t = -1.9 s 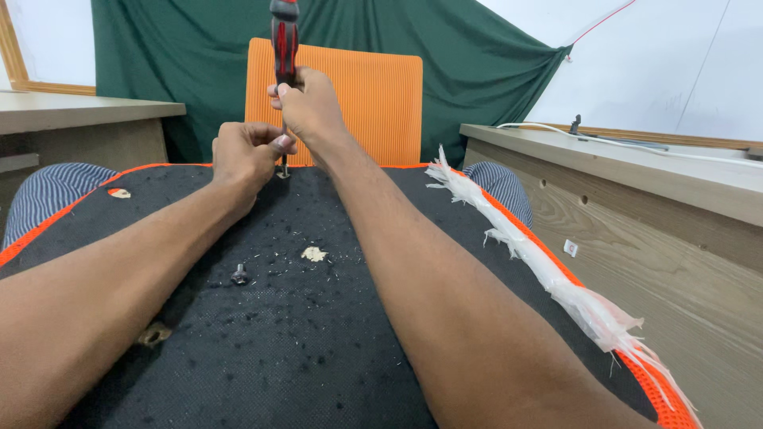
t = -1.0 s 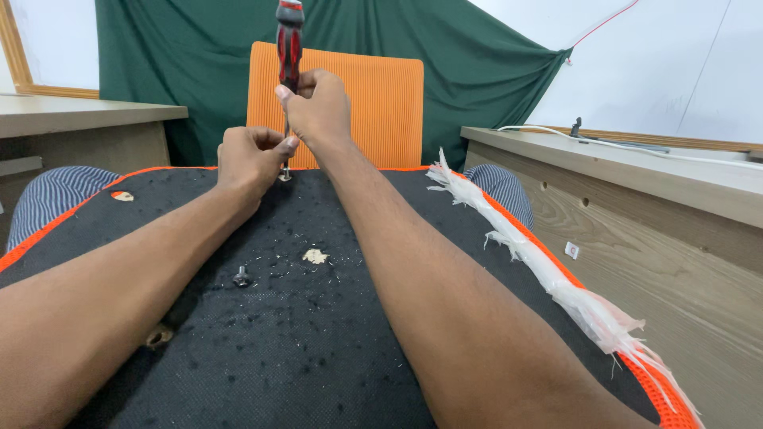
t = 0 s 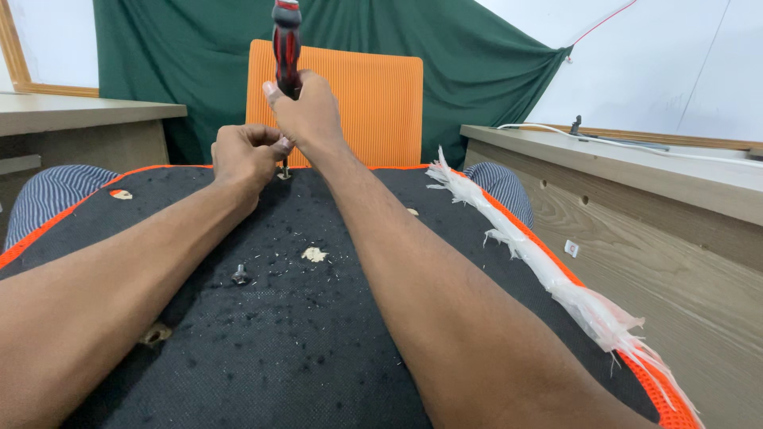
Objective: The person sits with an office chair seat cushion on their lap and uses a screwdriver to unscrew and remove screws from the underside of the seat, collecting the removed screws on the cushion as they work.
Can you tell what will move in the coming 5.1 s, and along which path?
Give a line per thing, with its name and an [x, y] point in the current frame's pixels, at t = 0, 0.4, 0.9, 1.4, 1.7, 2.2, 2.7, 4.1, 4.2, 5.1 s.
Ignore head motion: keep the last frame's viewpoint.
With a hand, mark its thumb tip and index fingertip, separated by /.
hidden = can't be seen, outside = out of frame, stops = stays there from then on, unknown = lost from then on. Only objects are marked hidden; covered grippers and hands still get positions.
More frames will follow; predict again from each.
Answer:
right hand: [267, 84]/[283, 91] [276, 89]/[288, 89] [273, 89]/[270, 86] [274, 95]/[298, 100] [277, 85]/[272, 87] [270, 87]/[289, 99] [273, 92]/[298, 95] [272, 94]/[274, 91] [278, 98]/[287, 98] [272, 97]/[287, 102]

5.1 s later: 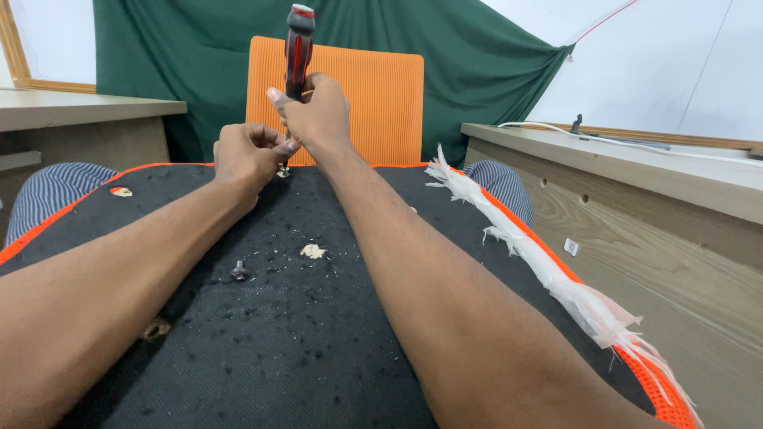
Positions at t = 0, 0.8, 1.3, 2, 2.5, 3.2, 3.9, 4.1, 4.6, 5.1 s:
red and black screwdriver: [294, 86] [296, 84] [298, 86] [291, 83] [296, 88] [301, 89] [314, 93] [307, 91] [318, 85] [347, 78]
small dark metal screw: [284, 168] [286, 167] [283, 168] [286, 168] [286, 169] [285, 169] [284, 167] [284, 167] [297, 163] [328, 159]
left hand: [295, 144]/[285, 150] [292, 144]/[285, 147] [296, 143]/[284, 149] [289, 140]/[294, 150] [294, 145]/[284, 149] [289, 140]/[293, 152] [295, 147]/[284, 146] [297, 148]/[283, 147] [305, 140]/[301, 139] [340, 131]/[330, 133]
right hand: [275, 92]/[291, 97] [280, 84]/[283, 88] [280, 94]/[301, 95] [281, 94]/[293, 99] [277, 96]/[299, 101] [280, 92]/[297, 104] [282, 93]/[313, 105] [276, 96]/[308, 106] [311, 92]/[311, 92] [334, 85]/[345, 90]

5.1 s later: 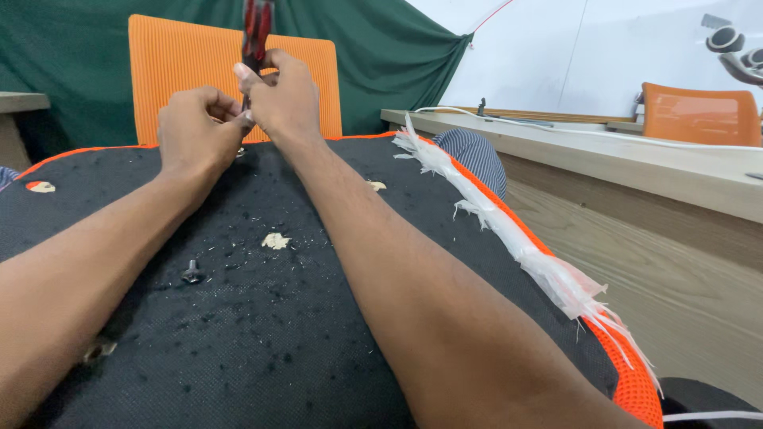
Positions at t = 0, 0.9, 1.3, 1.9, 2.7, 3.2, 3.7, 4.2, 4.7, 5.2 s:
left hand: [250, 118]/[239, 120] [253, 115]/[255, 121] [248, 114]/[244, 117] [253, 120]/[245, 120] [257, 120]/[252, 133] [257, 118]/[249, 126] [252, 119]/[246, 121] [254, 127]/[247, 128] [253, 124]/[240, 130] [249, 123]/[251, 132]
right hand: [236, 66]/[251, 73] [244, 70]/[252, 67] [246, 65]/[252, 66] [239, 68]/[269, 73] [247, 73]/[270, 73] [245, 72]/[266, 74] [246, 65]/[252, 55] [231, 68]/[258, 64] [238, 71]/[257, 64] [234, 65]/[247, 56]

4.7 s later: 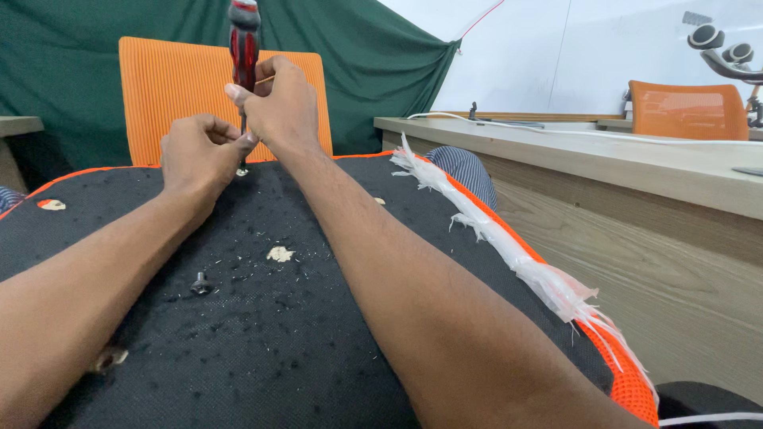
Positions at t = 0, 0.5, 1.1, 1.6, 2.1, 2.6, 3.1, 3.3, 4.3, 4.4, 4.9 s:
left hand: [250, 139]/[237, 146] [246, 138]/[248, 146] [251, 146]/[238, 150] [247, 150]/[242, 148] [237, 148]/[240, 152] [233, 149]/[229, 146] [245, 145]/[241, 144] [244, 147]/[240, 146] [239, 147]/[241, 150] stops
right hand: [235, 88]/[253, 81] [230, 83]/[243, 73] [241, 85]/[248, 77] [232, 93]/[254, 90] [225, 93]/[227, 79] [226, 98]/[236, 83] [232, 77]/[244, 75] [225, 79]/[240, 67] [235, 94]/[234, 79] [234, 97]/[235, 83] [223, 93]/[237, 87]

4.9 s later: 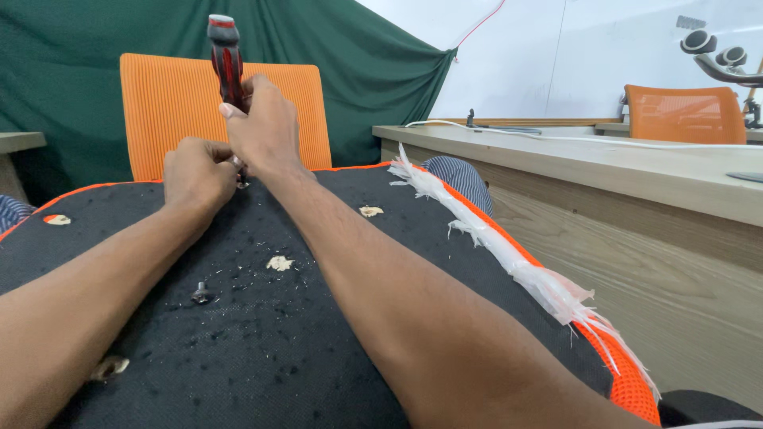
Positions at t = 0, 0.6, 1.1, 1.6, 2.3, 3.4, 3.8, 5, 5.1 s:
red and black screwdriver: [231, 97] [229, 100] [228, 104] [279, 89] [253, 116] [314, 125] [349, 130] [296, 145] [296, 146]
dark metal screw with wide head: [202, 293] [202, 293] [202, 293] [202, 293] [202, 293] [202, 293] [202, 293] [137, 314] [137, 307]
left hand: [238, 160]/[241, 159] [232, 166]/[234, 169] [236, 165]/[231, 181] [175, 157]/[192, 148] [178, 196]/[180, 187] [174, 219]/[189, 211] [209, 220]/[216, 212] [133, 337]/[152, 316] [132, 323]/[150, 298]
right hand: [225, 105]/[239, 100] [218, 110]/[228, 99] [219, 114]/[231, 102] [272, 81]/[292, 70] [238, 114]/[255, 110] [294, 122]/[297, 134] [331, 122]/[333, 139] [269, 131]/[282, 162] [268, 131]/[283, 162]

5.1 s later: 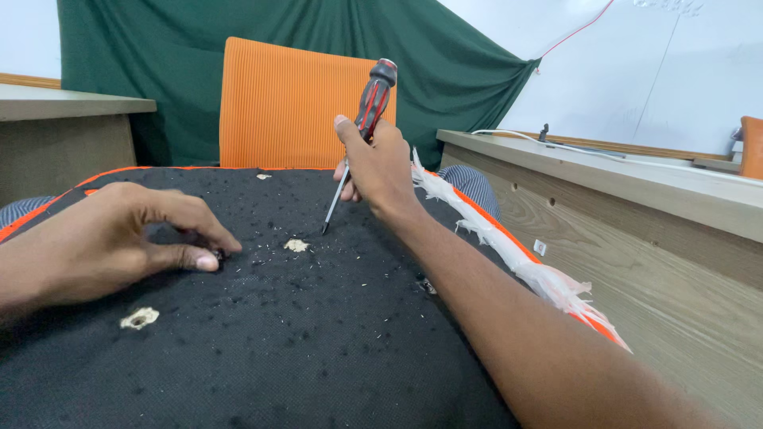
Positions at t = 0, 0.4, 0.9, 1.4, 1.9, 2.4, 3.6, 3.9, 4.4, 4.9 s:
red and black screwdriver: [364, 133] [359, 138] [361, 140] [361, 139] [334, 134] [264, 130] [285, 142] [282, 143] [280, 141] [280, 137]
dark metal screw with wide head: [218, 255] [186, 203] [185, 201] [192, 203] [190, 206] [177, 207] [169, 206] [166, 206] [172, 211] [177, 217]
left hand: [213, 268]/[227, 250] [191, 197]/[191, 190] [182, 196]/[182, 193] [189, 200]/[192, 197] [190, 205]/[195, 200] [166, 215]/[170, 208] [174, 209]/[187, 201] [173, 218]/[171, 204] [180, 221]/[175, 210] [176, 210]/[178, 192]
right hand: [341, 118]/[350, 147] [339, 121]/[348, 149] [341, 123]/[348, 150] [341, 122]/[352, 149] [297, 120]/[325, 136] [263, 173]/[265, 176] [254, 157]/[253, 163] stops

